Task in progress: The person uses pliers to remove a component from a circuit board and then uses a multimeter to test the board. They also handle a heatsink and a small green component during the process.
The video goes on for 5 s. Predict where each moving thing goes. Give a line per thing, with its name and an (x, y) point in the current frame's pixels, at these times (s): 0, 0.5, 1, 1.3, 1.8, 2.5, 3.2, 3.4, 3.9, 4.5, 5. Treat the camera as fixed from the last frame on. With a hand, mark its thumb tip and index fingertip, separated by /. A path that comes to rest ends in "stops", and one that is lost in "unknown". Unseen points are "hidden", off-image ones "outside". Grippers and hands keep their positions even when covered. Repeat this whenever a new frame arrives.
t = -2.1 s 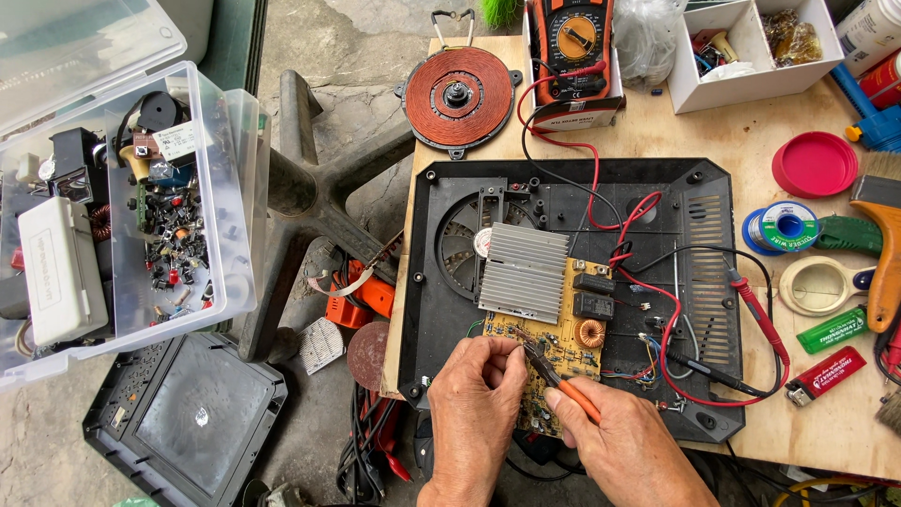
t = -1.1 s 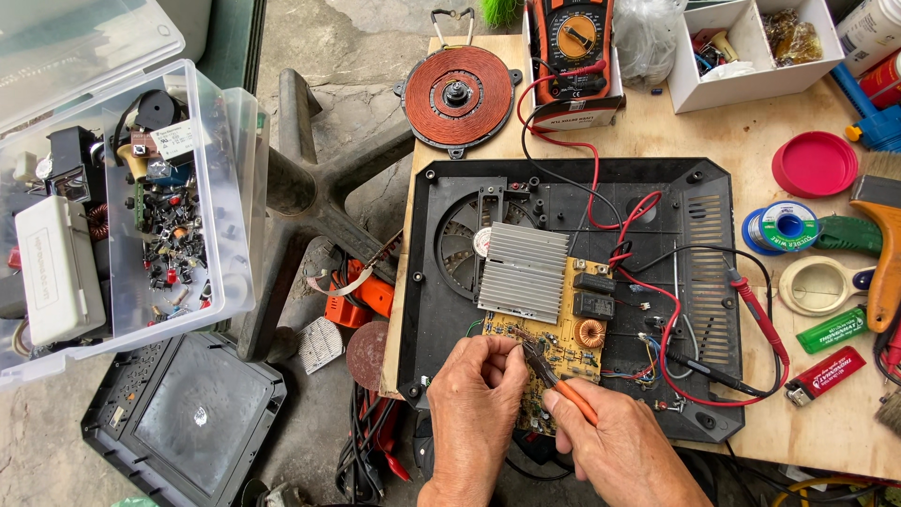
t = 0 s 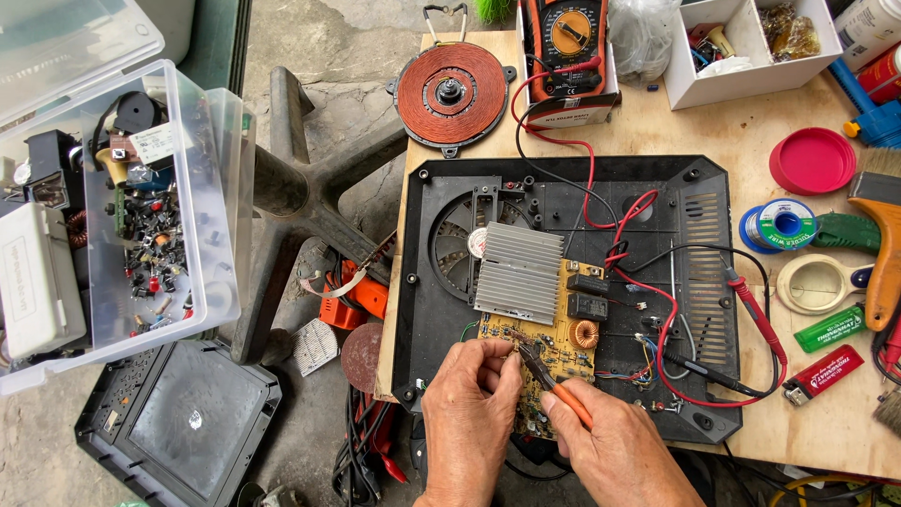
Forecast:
orange-handled pliers: (553, 387) (550, 393) (550, 393) (550, 392) (555, 386) (830, 339) stops
tiny component with thin metal leads: hidden hidden hidden hidden hidden (674, 434) (772, 489) (760, 469) (748, 453) (740, 446) (740, 436)
left hand: (512, 359)/(511, 354) (510, 358)/(516, 361) (509, 356)/(514, 357) (510, 355)/(516, 359) (509, 353)/(516, 352) (653, 443)/(659, 435) outside outside/(750, 496) (744, 500)/(741, 479) (731, 483)/(735, 465) (735, 481)/(739, 452)
right hand: (548, 404)/(567, 433) (547, 411)/(561, 421) (545, 411)/(560, 422) (546, 410)/(561, 423) (549, 398)/(566, 427) (791, 399)/(773, 382) (782, 500)/(759, 454) (771, 491)/(751, 448) (758, 471)/(765, 437) (750, 466)/(753, 438) (747, 449)/(744, 423)

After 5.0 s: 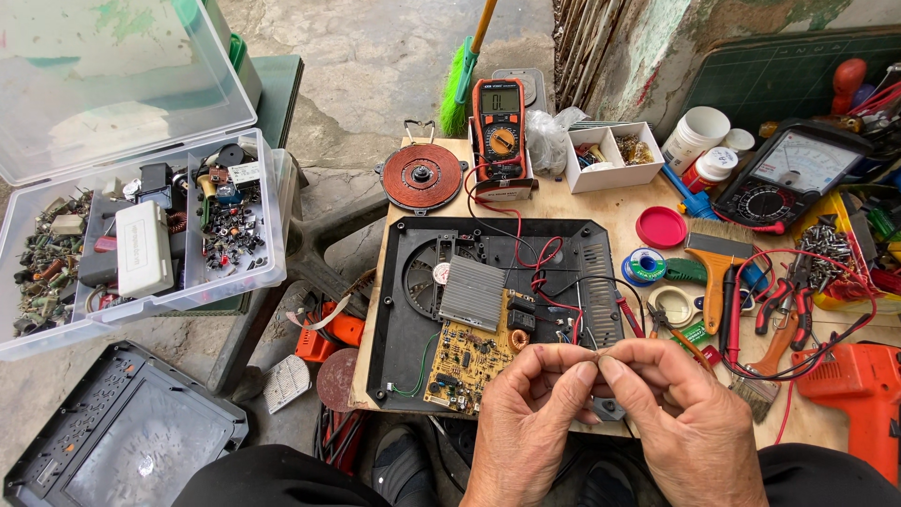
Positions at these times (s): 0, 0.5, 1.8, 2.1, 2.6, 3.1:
left hand: (589, 371)/(594, 362) (594, 372)/(596, 348) (587, 368)/(590, 356) (588, 366)/(590, 357) (578, 369)/(588, 369) (577, 377)/(583, 380)
right hand: (606, 373)/(605, 360) (609, 369)/(605, 361) (613, 365)/(600, 362) (609, 373)/(600, 370) (603, 383)/(596, 366) (598, 388)/(588, 377)

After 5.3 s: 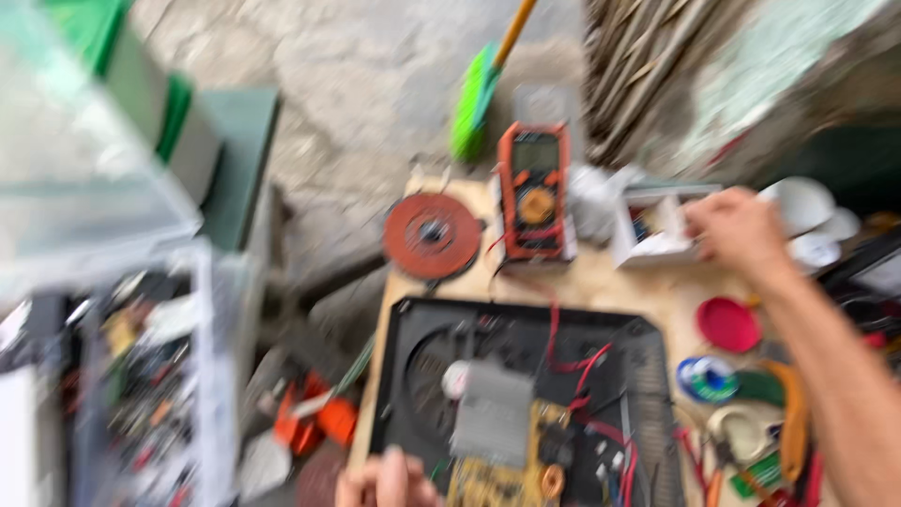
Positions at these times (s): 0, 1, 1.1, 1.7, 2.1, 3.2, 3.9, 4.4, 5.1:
green wire with white connector: (438, 469) hidden hidden outside outside outside outside outside outside
right hand: (694, 222)/(688, 233) outside outside outside outside outside outside outside outside

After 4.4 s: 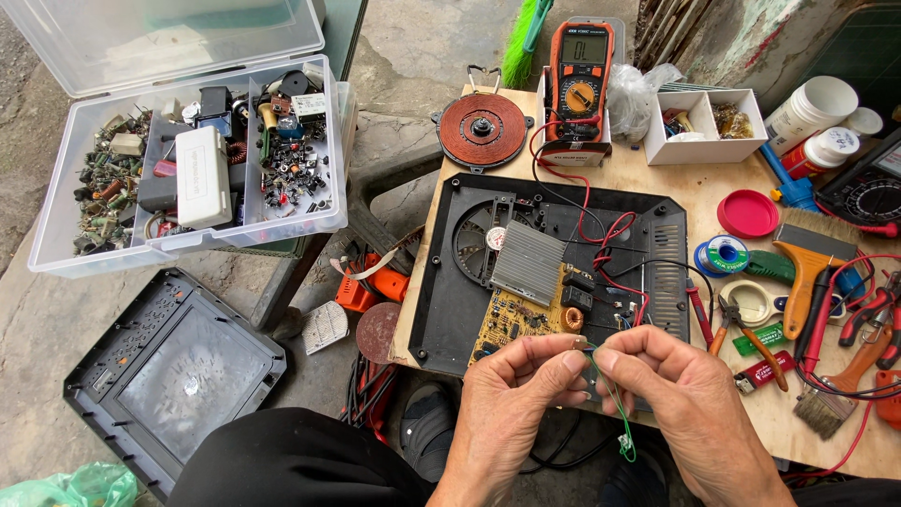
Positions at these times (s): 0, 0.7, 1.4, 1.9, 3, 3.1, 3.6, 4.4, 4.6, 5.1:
orange-handled pliers: (735, 324) (735, 324) (735, 324) (735, 324) (771, 346) (835, 322) (673, 401) (591, 383) stops
green wire with white connector: (618, 410) (601, 430) (603, 453) (583, 450) (584, 420) (583, 420) (558, 421) (533, 381) stops
tiny component with thin metal leads: (588, 353) (569, 364) hidden hidden hidden hidden hidden hidden hidden hidden
left hand: (578, 357)/(584, 347) (554, 368)/(558, 368) (555, 387)/(554, 381) (549, 384)/(553, 386) (609, 365)/(606, 366) (607, 363)/(604, 365) (590, 363)/(589, 360) (536, 358)/(535, 354) (538, 358)/(537, 354) (531, 355)/(530, 352)
right hand: (600, 361)/(599, 366) (582, 376)/(576, 379) (569, 393)/(568, 397) (580, 405)/(581, 413) (772, 327)/(766, 329) (848, 331)/(820, 318) (650, 412)/(644, 372) (578, 404)/(573, 356) stops

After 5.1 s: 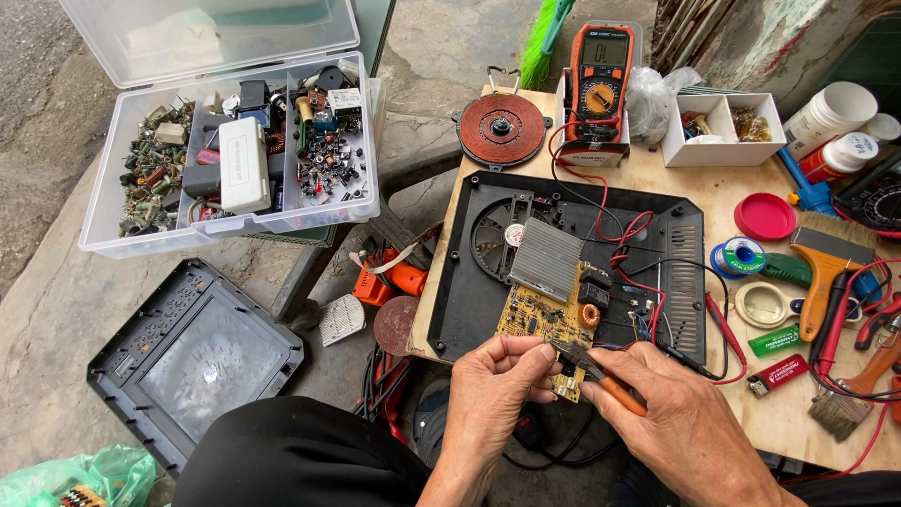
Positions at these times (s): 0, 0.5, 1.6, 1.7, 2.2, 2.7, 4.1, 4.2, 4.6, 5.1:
orange-handled pliers: (601, 377) (595, 383) (589, 388) (590, 388) (591, 392) (589, 398) (571, 374) stops
green wire with white connector: (552, 372) (550, 377) (543, 381) (544, 382) (526, 400) (537, 395) (524, 368) stops
left hand: (551, 348)/(549, 345) (549, 355)/(548, 353) (545, 358)/(544, 363) (545, 359)/(544, 363) (541, 365)/(547, 354) (549, 356)/(550, 361) (525, 347)/(518, 314) (525, 347)/(519, 315) (526, 352)/(520, 318) (525, 359)/(523, 323)
right hand: (589, 394)/(587, 354) (586, 400)/(583, 363) (577, 405)/(572, 368) (577, 406)/(573, 371) (577, 408)/(575, 394) (575, 415)/(577, 399) (559, 387)/(565, 363) (559, 387)/(566, 364) (563, 389)/(571, 368) (564, 390)/(582, 382)

